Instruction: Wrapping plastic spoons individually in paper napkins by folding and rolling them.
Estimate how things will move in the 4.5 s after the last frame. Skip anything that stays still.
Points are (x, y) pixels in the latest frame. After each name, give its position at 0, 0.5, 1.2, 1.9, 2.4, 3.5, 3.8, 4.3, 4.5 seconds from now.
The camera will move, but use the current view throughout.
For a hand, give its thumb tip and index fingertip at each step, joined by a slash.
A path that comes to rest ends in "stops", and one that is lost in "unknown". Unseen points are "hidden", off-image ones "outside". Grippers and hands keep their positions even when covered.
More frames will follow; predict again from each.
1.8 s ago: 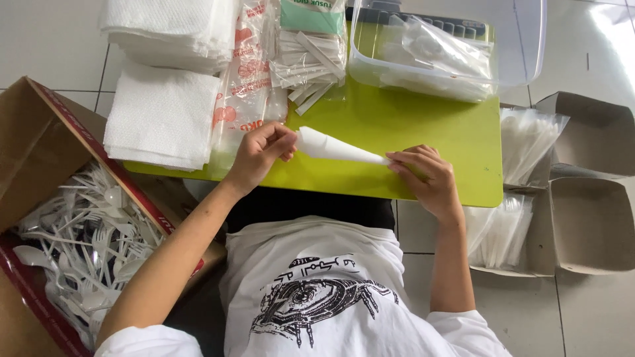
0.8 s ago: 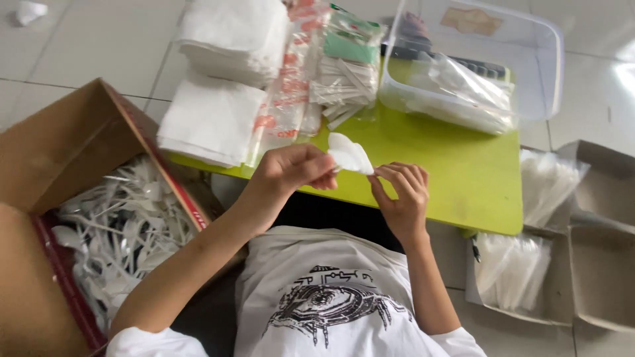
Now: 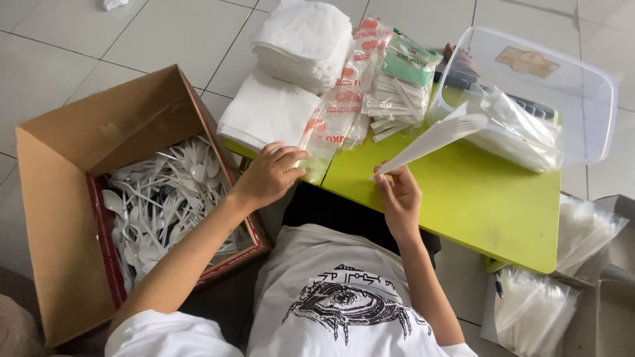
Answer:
cutlery rolled in white napkin: (434, 139) (442, 142) (444, 137) (440, 141) (436, 141) (428, 183) (425, 180) (432, 182) (432, 183)
clear plastic sleeve: (316, 164) (312, 156) (340, 201) (347, 200) (354, 196) (359, 197) (360, 195) (361, 201) (361, 203)
left hand: (296, 169)/(302, 170) (297, 151)/(302, 144) (355, 187)/(362, 162) (359, 181)/(365, 176) (362, 185)/(364, 188) (368, 184)/(372, 178) (369, 186)/(371, 184) (365, 186)/(368, 186) (366, 188)/(368, 188)
right hand: (378, 175)/(378, 173) (381, 170)/(380, 169) (387, 172)/(385, 170) (380, 178)/(379, 174) (377, 178)/(377, 175) (370, 184)/(373, 182) (368, 186)/(371, 181) (381, 189)/(382, 174) (386, 188)/(388, 175)

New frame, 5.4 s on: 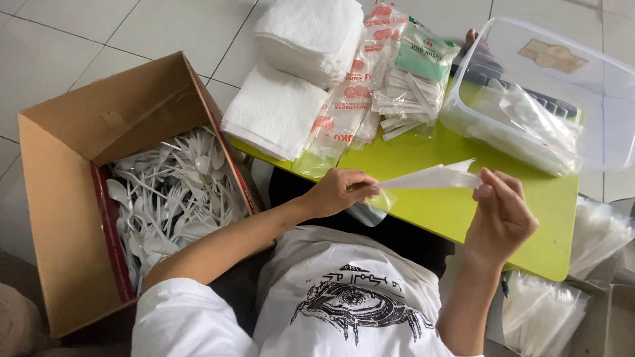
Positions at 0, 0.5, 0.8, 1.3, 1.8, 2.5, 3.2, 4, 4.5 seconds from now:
cutlery rolled in white napkin: (432, 178) (414, 171) (400, 172) (361, 201) (373, 204) (552, 132) (567, 99) (549, 100) hidden
clear plastic sleeve: (371, 206) (372, 205) (372, 207) (365, 211) (380, 211) (554, 134) (566, 101) (550, 97) hidden
left hand: (378, 195)/(378, 192) (378, 195)/(376, 192) (381, 192)/(378, 190) (380, 181)/(377, 176) (383, 176)/(383, 166) (483, 94)/(494, 85) (540, 103)/(517, 96) (506, 98)/(493, 79) (159, 211)/(163, 214)
right hand: (483, 183)/(488, 172) (455, 166)/(458, 159) (430, 159)/(431, 155) (388, 171)/(395, 170) (376, 195)/(403, 162) (493, 164)/(505, 156) (541, 114)/(558, 118) (578, 111)/(596, 121) (264, 44)/(268, 43)

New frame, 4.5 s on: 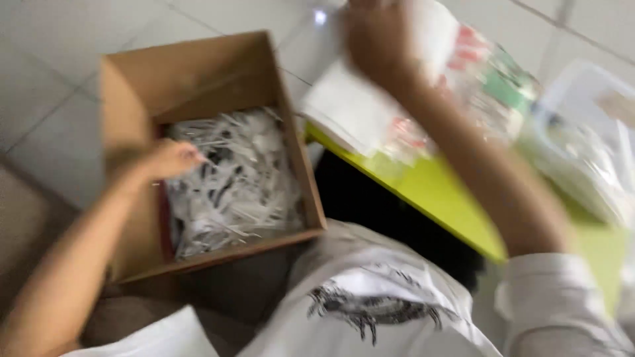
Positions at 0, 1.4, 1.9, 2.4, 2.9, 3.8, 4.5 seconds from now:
white plastic fork: hidden hidden (230, 93) (231, 94) (219, 92) (220, 93) (203, 105)
white plastic spoon: hidden (172, 115) (172, 115) (173, 119) (177, 100) (190, 90) (187, 101)
left hand: (203, 167)/(204, 170) (213, 169)/(219, 157) (223, 177)/(229, 152) (196, 147)/(206, 132) (209, 135)/(212, 132) (212, 121)/(216, 117) (214, 139)/(217, 120)
right hand: (363, 32)/(366, 31) (231, 126)/(228, 123) (233, 112)/(228, 103) (235, 109)/(227, 102) (228, 119)/(221, 115) (221, 120)/(221, 118) (223, 137)/(217, 125)

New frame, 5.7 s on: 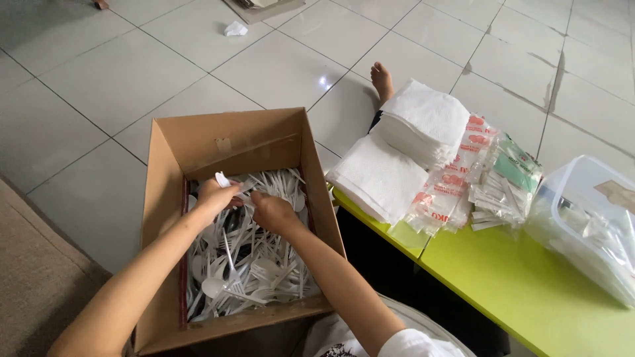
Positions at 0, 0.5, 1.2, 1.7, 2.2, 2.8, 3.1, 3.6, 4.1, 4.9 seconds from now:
white plastic fork: (231, 187) (231, 180) (247, 174) (254, 167) (421, 106) (446, 169) (492, 244) (547, 285) (538, 280) (527, 285)
white plastic spoon: (228, 185) (228, 179) (246, 171) (253, 165) (425, 104) (452, 171) (500, 244) (558, 286) (547, 279) (535, 285)
white paper napkin: (378, 178) (378, 178) (378, 178) (378, 178) (378, 178) (378, 178) (385, 187) (513, 180) (494, 276) (508, 284)
left hand: (242, 185)/(239, 186) (240, 176)/(234, 180) (232, 138)/(251, 151) (242, 129)/(257, 142) (376, 210)/(381, 172) (387, 201)/(387, 173) (392, 181)/(390, 163) (465, 194)/(480, 176) (470, 320)/(494, 285) (476, 325)/(486, 289)
right hand: (260, 209)/(259, 202) (252, 192)/(251, 195) (251, 185)/(243, 183) (261, 184)/(259, 185) (419, 129)/(407, 121) (456, 188)/(439, 174) (492, 262)/(481, 246) (543, 300)/(531, 286) (542, 302)/(537, 295) (536, 307)/(528, 301)

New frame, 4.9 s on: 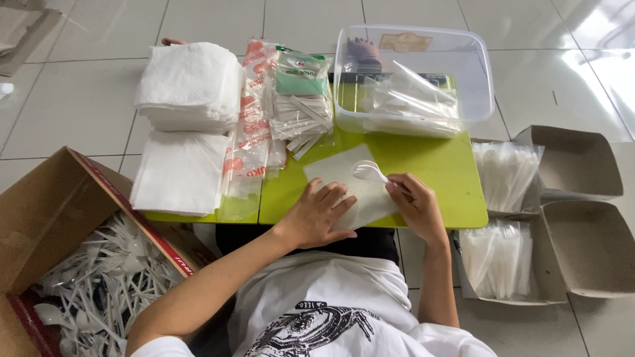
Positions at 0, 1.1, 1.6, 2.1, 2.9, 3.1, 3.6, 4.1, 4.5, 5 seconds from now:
white plastic fork: (375, 174) (384, 173) (380, 169) (363, 194) (399, 117) (397, 105) (355, 157) (355, 192) stops
white plastic spoon: (372, 173) (381, 171) (377, 166) (363, 194) (395, 117) (393, 105) (350, 157) (355, 192) stops
white paper napkin: (352, 186) (362, 179) (366, 170) (356, 200) (363, 187) (364, 187) (354, 185) (358, 180) stops
clear plastic container: (412, 79) (412, 79) (412, 79) (412, 79) (417, 70) (415, 66) (402, 80) stops
left hand: (355, 236)/(352, 198) (350, 222)/(352, 185) (352, 230)/(355, 187) (352, 211)/(361, 198) (361, 225)/(361, 190) (360, 224)/(356, 192) (359, 219)/(359, 192) (346, 207)/(349, 199) (345, 196)/(346, 196) (345, 197)/(347, 195)
right hand: (389, 188)/(384, 186) (401, 184)/(394, 175) (399, 183)/(391, 172) (378, 200)/(371, 191) (414, 115)/(421, 101) (409, 112)/(421, 88) (390, 177)/(373, 155) (371, 198)/(359, 190) (367, 200)/(359, 194) (371, 197)/(358, 188)

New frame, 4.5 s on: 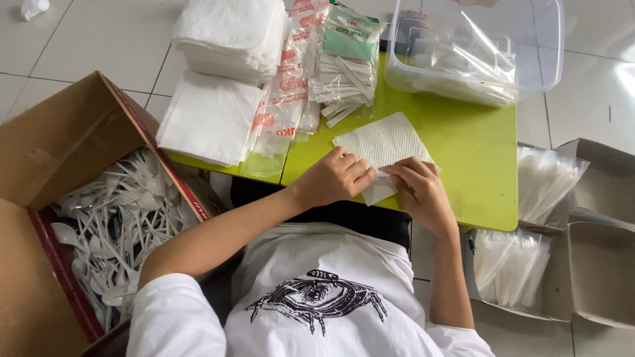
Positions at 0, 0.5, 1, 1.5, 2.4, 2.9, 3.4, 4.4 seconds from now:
white plastic fork: (379, 173) (379, 168) (371, 161) (375, 166) (376, 167) (375, 167) (377, 167) hidden
white plastic spoon: (379, 173) (379, 168) (371, 161) (375, 166) (376, 167) (375, 167) (377, 167) hidden
white paper napkin: (385, 154) (387, 150) (387, 154) (379, 144) (383, 145) (383, 145) (386, 144) (383, 134)
left hand: (368, 171)/(370, 171) (367, 172)/(369, 171) (352, 157)/(360, 154) (356, 162)/(364, 159) (359, 167)/(364, 165) (358, 166)/(362, 166) (341, 171)/(362, 165) (340, 167)/(374, 144)
right hand: (391, 177)/(383, 170) (395, 175)/(383, 164) (405, 175)/(400, 167) (411, 175)/(410, 172) (417, 175)/(415, 172) (416, 175)/(414, 172) (411, 178)/(414, 171) (380, 153)/(371, 140)

